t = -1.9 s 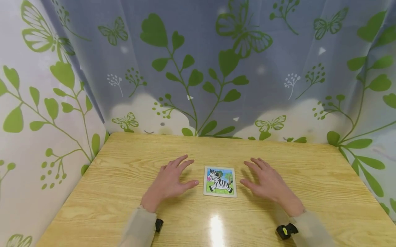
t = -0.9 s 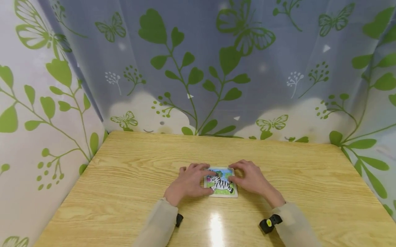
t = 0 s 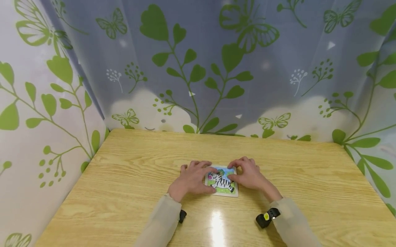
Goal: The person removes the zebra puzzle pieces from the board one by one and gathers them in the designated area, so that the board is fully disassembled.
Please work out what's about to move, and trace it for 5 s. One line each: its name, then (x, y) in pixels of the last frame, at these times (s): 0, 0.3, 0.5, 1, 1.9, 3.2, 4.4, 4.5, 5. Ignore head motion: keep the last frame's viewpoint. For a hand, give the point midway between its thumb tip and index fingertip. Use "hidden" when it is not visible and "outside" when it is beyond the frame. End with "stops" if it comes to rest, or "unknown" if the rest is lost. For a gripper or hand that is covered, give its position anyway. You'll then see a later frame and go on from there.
blue sky and tree corner puzzle piece: (230, 172) (230, 171) (231, 170) (234, 168) (255, 164) hidden (256, 163) stops
right hand: (227, 170) (227, 170) (227, 169) (233, 165) (253, 161) (241, 168) (228, 177) stops

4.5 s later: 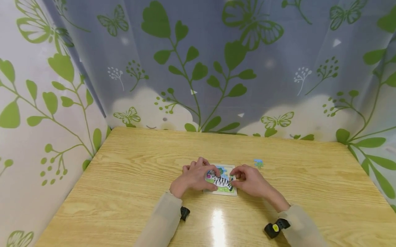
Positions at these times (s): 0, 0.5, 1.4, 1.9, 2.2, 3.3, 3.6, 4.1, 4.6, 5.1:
zebra tail edge puzzle piece: (230, 179) (230, 179) (230, 179) (230, 178) (232, 177) (257, 170) (264, 167) (269, 164) stops
right hand: (229, 176) (230, 176) (229, 173) (230, 171) (235, 169) (259, 165) (265, 162) (270, 159) stops

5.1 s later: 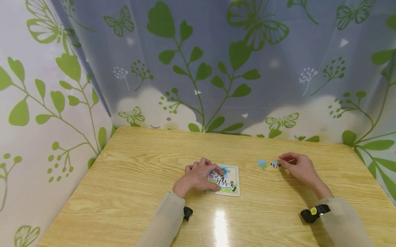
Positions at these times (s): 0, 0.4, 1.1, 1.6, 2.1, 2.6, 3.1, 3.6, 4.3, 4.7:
zebra hind leg and grass corner puzzle piece: (233, 189) (233, 189) (233, 189) (233, 189) (233, 189) (233, 189) (233, 186) (234, 185) (252, 180) (267, 175)
right hand: (275, 158) (267, 161) (246, 175) (235, 181) (230, 184) (231, 183) (231, 183) (234, 179) (250, 174) (266, 170)

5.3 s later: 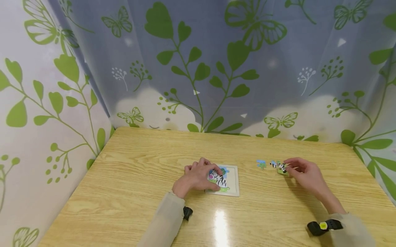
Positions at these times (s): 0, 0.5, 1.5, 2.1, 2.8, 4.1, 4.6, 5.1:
left hand: (220, 179) (220, 179) (216, 171) stops
right hand: (281, 163) (284, 158) (278, 157) (250, 161) (230, 169) (226, 169) stops

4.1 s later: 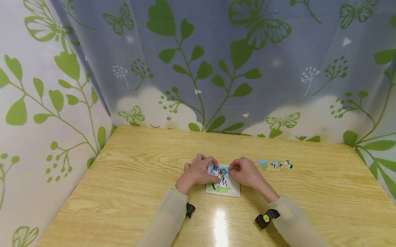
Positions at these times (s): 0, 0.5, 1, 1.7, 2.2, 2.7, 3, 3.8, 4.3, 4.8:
blue sky and bush edge puzzle piece: (223, 171) (224, 170) (224, 170) (228, 170) (245, 171) (262, 175) (265, 176) stops
left hand: (218, 171) (218, 171) (218, 171) (218, 171) (218, 172) (217, 174) (217, 174) (217, 174) (215, 180) (215, 180)
right hand: (228, 169) (228, 169) (228, 168) (233, 168) (249, 169) (264, 173) (268, 174) (267, 172) (249, 172) (230, 174)

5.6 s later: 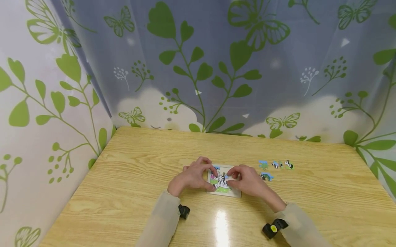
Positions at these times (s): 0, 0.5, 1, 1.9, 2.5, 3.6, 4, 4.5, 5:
striped zebra body puzzle piece: (223, 180) (224, 180) (223, 179) (223, 179) (224, 178) (239, 177) (254, 177) (271, 178) (281, 178)
right hand: (226, 177) (226, 177) (226, 177) (225, 177) (227, 173) (241, 172) (254, 172) (270, 172) (280, 172)

